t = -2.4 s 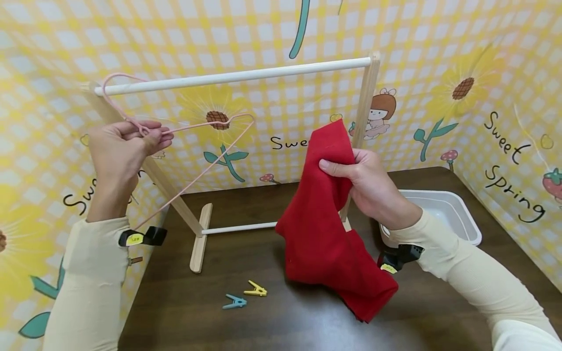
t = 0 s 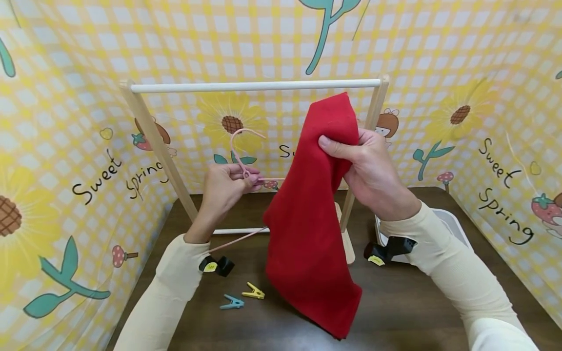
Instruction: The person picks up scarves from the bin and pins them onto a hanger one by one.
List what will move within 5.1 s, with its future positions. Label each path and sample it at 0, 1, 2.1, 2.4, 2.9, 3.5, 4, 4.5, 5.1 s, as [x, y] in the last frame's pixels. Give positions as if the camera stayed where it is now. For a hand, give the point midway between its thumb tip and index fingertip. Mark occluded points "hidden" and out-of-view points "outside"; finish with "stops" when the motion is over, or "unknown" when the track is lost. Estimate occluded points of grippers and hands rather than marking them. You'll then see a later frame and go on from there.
pink wire hanger: [256, 185] [261, 182] [272, 179] [272, 181] [269, 182] [267, 180] [275, 180] [278, 184] [282, 185]
red scarf: [309, 220] [287, 241] [294, 249] [293, 251] [290, 255] [288, 257] [291, 256] [294, 256] [298, 261]
left hand: [250, 175] [254, 171] [265, 167] [266, 168] [261, 168] [260, 168] [267, 167] [271, 173] [277, 173]
right hand: [310, 136] [290, 160] [292, 189] [289, 198] [295, 204] [312, 223] [311, 226] [320, 200] [328, 198]

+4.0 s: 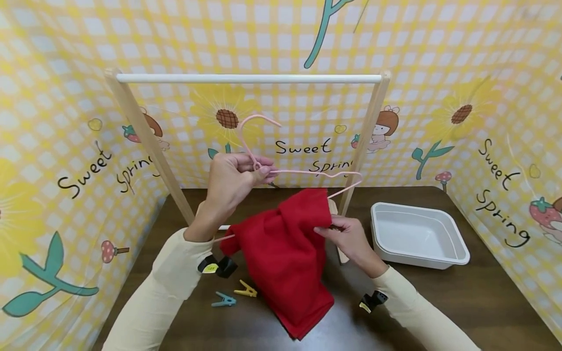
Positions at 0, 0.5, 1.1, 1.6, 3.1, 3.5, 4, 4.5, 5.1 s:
pink wire hanger: [269, 178] [272, 183] [276, 184] [280, 178] [293, 185] [301, 187] [294, 178] [301, 172] [294, 169]
left hand: [261, 165] [265, 171] [271, 171] [278, 165] [292, 173] [300, 175] [295, 165] [299, 159] [293, 156]
right hand: [306, 226] [315, 200] [323, 198] [282, 227] [260, 212] [257, 208] [261, 230] [282, 217] [282, 216]

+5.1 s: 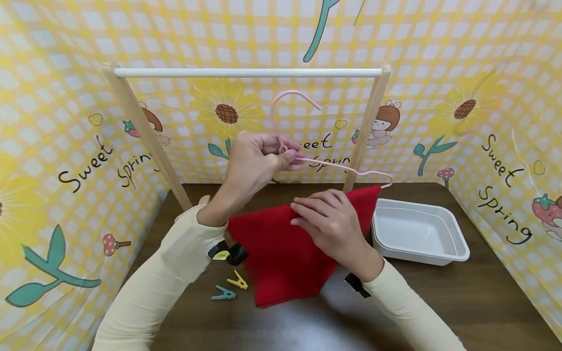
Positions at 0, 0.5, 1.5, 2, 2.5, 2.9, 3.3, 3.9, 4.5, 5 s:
pink wire hanger: [292, 165] [301, 167] [311, 175] [299, 169] [293, 169] [289, 173] [289, 181] [292, 177] [308, 165] [316, 169]
red scarf: [290, 244] [296, 244] [292, 254] [289, 250] [283, 250] [281, 250] [286, 248] [292, 261] [302, 252] [312, 250]
left hand: [290, 152] [300, 155] [311, 162] [301, 154] [294, 155] [289, 160] [288, 170] [293, 165] [309, 152] [318, 156]
right hand: [280, 212] [241, 216] [239, 216] [295, 223] [323, 208] [321, 201] [328, 194] [321, 207] [290, 217] [243, 219]

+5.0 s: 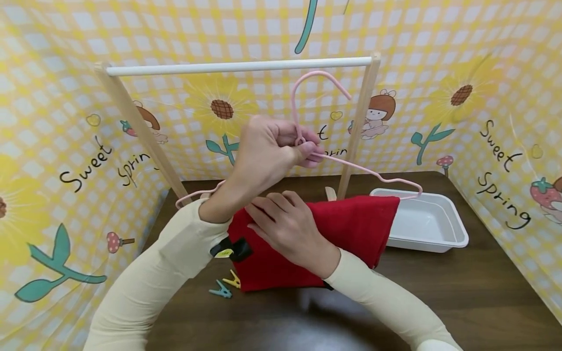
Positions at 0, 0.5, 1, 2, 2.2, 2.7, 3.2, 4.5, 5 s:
pink wire hanger: [306, 160] [303, 167] [310, 177] [281, 165] [283, 169] [279, 172] [284, 179] [310, 166] [312, 178]
red scarf: [307, 241] [303, 246] [292, 254] [280, 243] [279, 246] [284, 248] [291, 250] [317, 245] [308, 252]
left hand: [308, 147] [305, 156] [311, 168] [282, 153] [283, 155] [281, 159] [284, 166] [311, 153] [312, 166]
right hand: [239, 212] [234, 211] [248, 209] [318, 208] [319, 208] [323, 205] [333, 197] [238, 216] [256, 214]

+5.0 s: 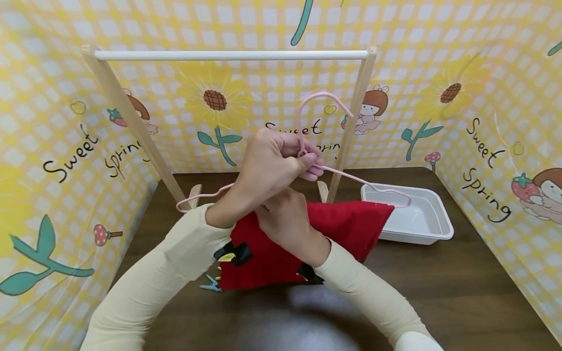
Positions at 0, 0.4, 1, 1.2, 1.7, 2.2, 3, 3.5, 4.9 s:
pink wire hanger: [308, 171] [310, 177] [291, 173] [283, 170] [279, 172] [274, 175] [282, 172] [287, 177] [303, 178]
red scarf: [302, 245] [297, 252] [289, 247] [281, 246] [279, 244] [285, 245] [288, 244] [289, 247] [304, 247]
left hand: [309, 159] [310, 167] [292, 162] [286, 160] [280, 159] [274, 162] [282, 162] [288, 165] [305, 166]
right hand: [251, 207] [245, 213] [257, 217] [287, 215] [328, 205] [336, 193] [316, 209] [308, 213] [259, 223]

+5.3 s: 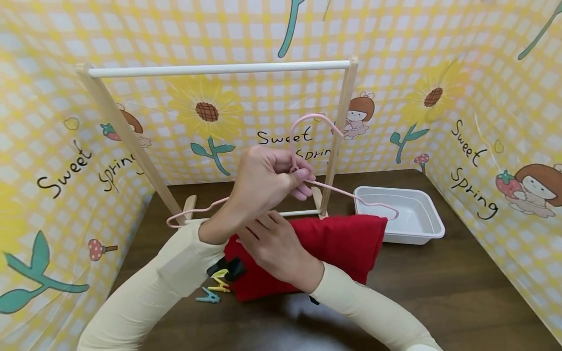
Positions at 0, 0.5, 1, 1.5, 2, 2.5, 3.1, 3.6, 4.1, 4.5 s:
pink wire hanger: [299, 185] [304, 191] [304, 196] [290, 190] [276, 185] [270, 183] [261, 172] [257, 159] stops
red scarf: [303, 255] [307, 259] [301, 258] [296, 256] [283, 253] [277, 249] [271, 238] [267, 220] stops
left hand: [302, 173] [305, 181] [305, 189] [292, 180] [278, 173] [270, 171] [264, 158] [261, 145] [257, 145] [256, 148]

